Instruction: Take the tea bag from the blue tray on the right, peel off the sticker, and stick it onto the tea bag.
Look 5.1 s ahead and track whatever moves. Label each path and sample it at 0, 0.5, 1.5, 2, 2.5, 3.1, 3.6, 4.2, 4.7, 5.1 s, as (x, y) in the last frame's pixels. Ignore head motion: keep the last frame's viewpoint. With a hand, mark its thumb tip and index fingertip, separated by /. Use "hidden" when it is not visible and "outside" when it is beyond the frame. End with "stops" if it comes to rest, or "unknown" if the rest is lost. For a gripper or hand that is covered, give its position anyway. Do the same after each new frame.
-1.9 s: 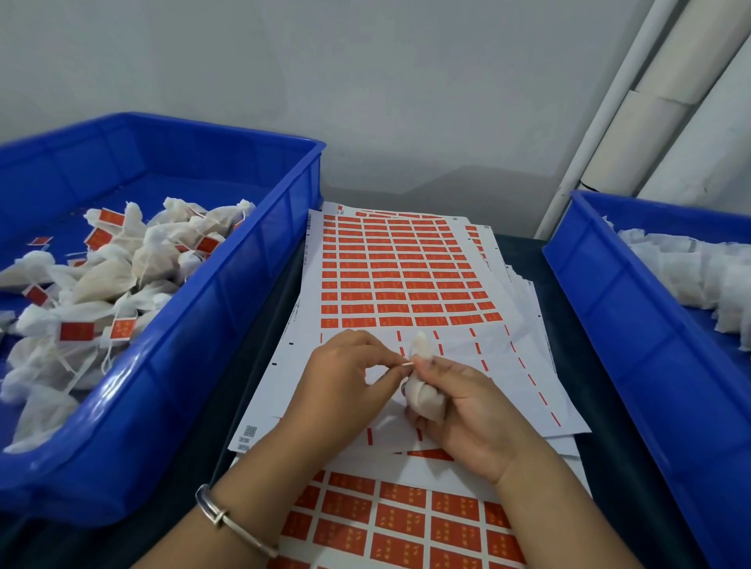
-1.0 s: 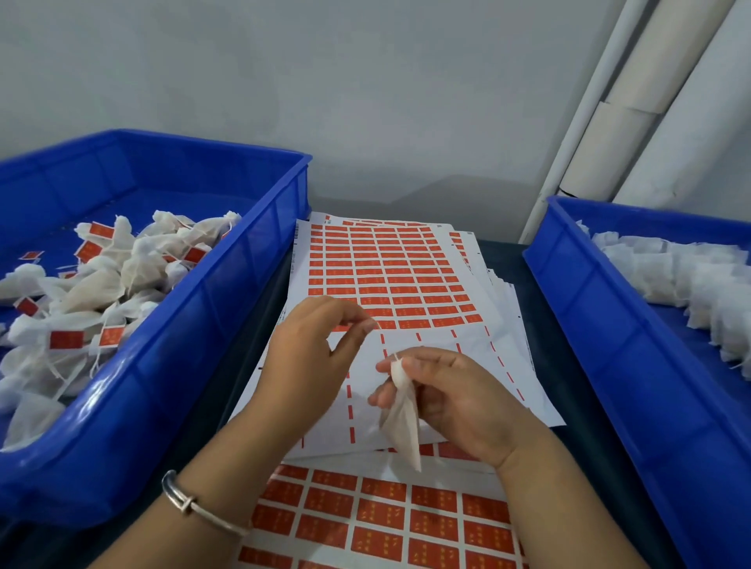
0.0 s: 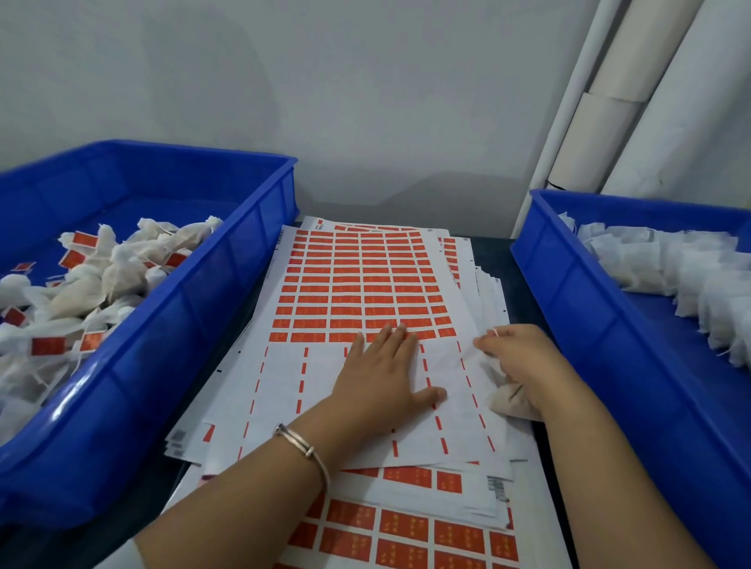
white tea bag: (514, 400) (490, 406) (485, 406) (486, 405) (486, 406) (491, 399) (488, 387) (396, 407) (407, 407) (405, 405)
red sticker: (437, 333) (437, 333) (433, 329) (432, 330) (414, 322) (384, 323) (379, 311) (410, 329) (426, 338) (429, 342)
left hand: (447, 386)/(416, 324) (449, 353)/(431, 320) (434, 333)/(429, 328) (436, 337)/(432, 325) (406, 313)/(408, 321) (366, 313)/(370, 309) (367, 306)/(376, 306) (401, 317)/(416, 326) (414, 333)/(425, 344) (413, 335)/(421, 345)
right hand: (476, 334)/(480, 341) (447, 340)/(442, 336) (445, 336)/(441, 332) (446, 337)/(441, 332) (447, 338)/(440, 332) (473, 320)/(460, 332) (503, 325)/(488, 304) (419, 336)/(421, 309) (436, 328)/(445, 307) (439, 330)/(447, 307)

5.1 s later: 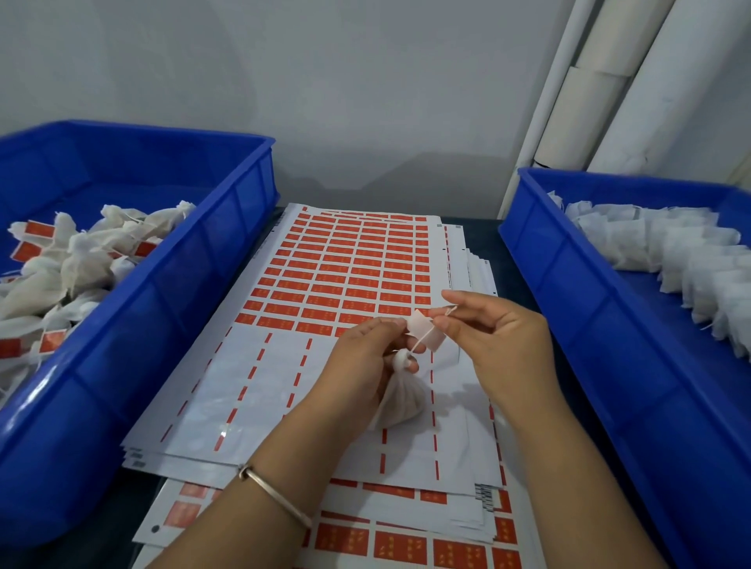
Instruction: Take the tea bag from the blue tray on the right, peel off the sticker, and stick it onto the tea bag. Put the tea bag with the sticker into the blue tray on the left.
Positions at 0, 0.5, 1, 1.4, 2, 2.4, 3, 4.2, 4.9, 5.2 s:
white tea bag: (399, 394) (399, 394) (397, 392) (400, 409) (394, 398) (388, 395) (221, 226) hidden hidden hidden
white tea bag: hidden hidden hidden hidden hidden hidden hidden hidden (599, 228) (586, 237)
red sticker: (425, 330) (427, 330) (432, 332) (432, 349) (422, 340) (413, 331) (207, 114) hidden hidden hidden
left hand: (404, 322)/(412, 332) (409, 325)/(410, 332) (409, 318)/(415, 327) (430, 335)/(432, 339) (415, 326)/(411, 324) (411, 322)/(411, 324) (178, 97)/(167, 95) (402, 400)/(401, 346) (490, 419)/(454, 342) (482, 420)/(456, 348)
right hand: (431, 316)/(440, 292) (432, 317)/(443, 290) (435, 313)/(446, 289) (430, 319)/(439, 294) (418, 333)/(432, 298) (410, 326)/(430, 286) (336, 339)/(352, 288) (539, 159)/(533, 144) (585, 233)/(591, 228) (581, 236)/(591, 253)

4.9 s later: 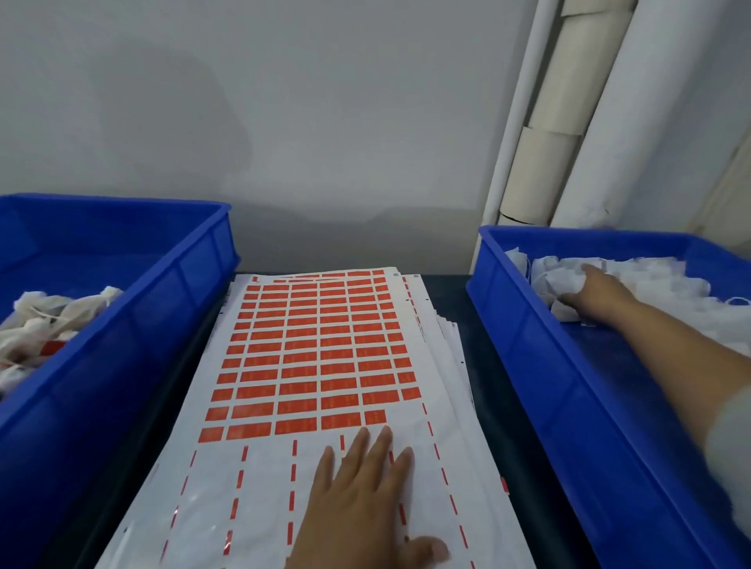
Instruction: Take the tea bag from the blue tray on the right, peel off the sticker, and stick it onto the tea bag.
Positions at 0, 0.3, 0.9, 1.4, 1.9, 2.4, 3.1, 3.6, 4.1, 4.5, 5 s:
white tea bag: (566, 287) (554, 294) (447, 284) (313, 463) (320, 463) (341, 497) (374, 458) (325, 493) (317, 510) (321, 473) (341, 458)
left hand: (454, 539)/(415, 430) (448, 534)/(419, 435) (426, 451)/(382, 365) (312, 416)/(303, 409) (310, 449)/(311, 445) (261, 439)/(267, 420) (292, 447)/(291, 447) (316, 474)/(315, 494) (302, 442)/(304, 463) (290, 426)/(304, 441) (326, 453)/(314, 426)
right hand: (551, 293)/(557, 286) (549, 294)/(562, 310) (428, 268)/(440, 293) (289, 426)/(301, 418) (281, 456)/(293, 412) (310, 446)/(312, 421) (354, 424)/(343, 408) (298, 476)/(291, 492) (285, 492)/(302, 458) (303, 461)/(318, 430) (320, 447)/(334, 427)

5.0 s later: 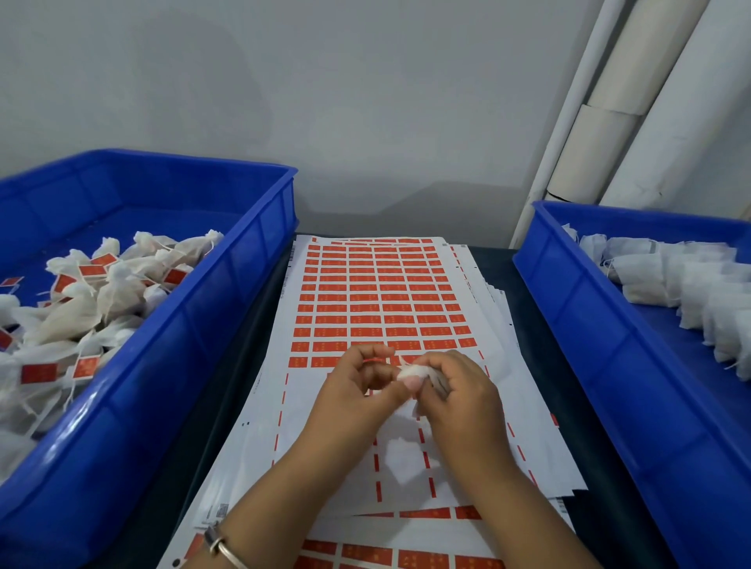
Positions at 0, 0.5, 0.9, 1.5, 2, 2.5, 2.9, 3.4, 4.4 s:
white tea bag: (422, 379) (418, 406) (420, 403) (413, 407) (418, 401) (418, 417) (436, 425) (525, 409) hidden
red sticker: (397, 359) (397, 359) (397, 359) (397, 359) (397, 359) (397, 359) (397, 359) (397, 359) (427, 385)
white sheet of red stickers: (380, 346) (380, 346) (380, 346) (380, 346) (380, 346) (380, 346) (380, 346) (372, 351) (366, 367)
left hand: (416, 370)/(401, 352) (392, 362)/(393, 364) (410, 376)/(409, 368) (382, 380)/(375, 387) (406, 388)/(410, 390) (357, 342)/(358, 336) (417, 333)/(415, 324) (448, 375)/(406, 329) (435, 385)/(411, 366)
right hand: (404, 370)/(411, 357) (401, 374)/(381, 368) (405, 369)/(388, 367) (393, 374)/(385, 383) (401, 371)/(392, 369) (391, 407)/(386, 380) (438, 360)/(419, 370) (477, 335)/(479, 345) (428, 382)/(429, 363)

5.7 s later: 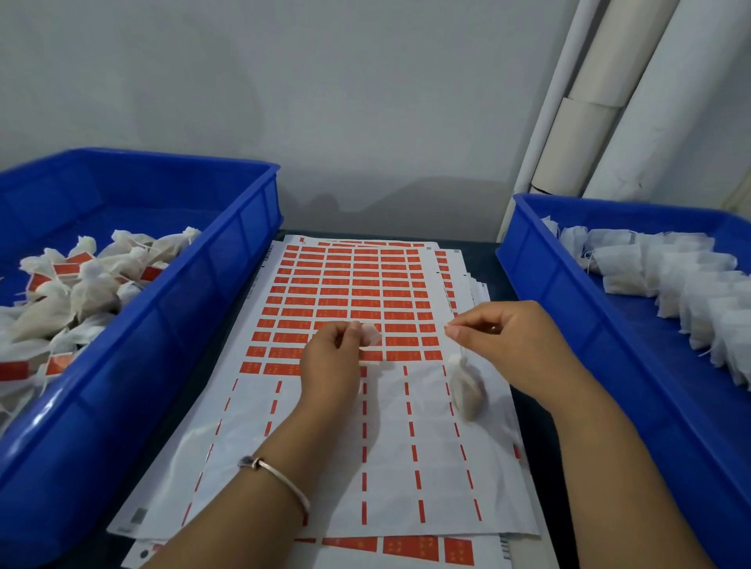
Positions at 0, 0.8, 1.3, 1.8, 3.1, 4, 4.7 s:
white tea bag: (466, 389) (396, 431) (402, 434) (409, 436) (415, 436) (398, 418) (321, 328)
red sticker: (368, 334) (405, 352) (411, 359) (420, 361) (428, 368) (401, 347) (313, 235)
left hand: (355, 318)/(369, 326) (390, 343)/(409, 352) (388, 347)/(401, 352) (399, 355)/(405, 352) (421, 365)/(433, 367) (387, 339)/(395, 342) (304, 233)/(304, 239)
right hand: (441, 329)/(446, 328) (413, 336)/(410, 333) (418, 331)/(417, 329) (420, 330)/(422, 325) (423, 332)/(417, 324) (395, 343)/(416, 304) (381, 356)/(372, 350)

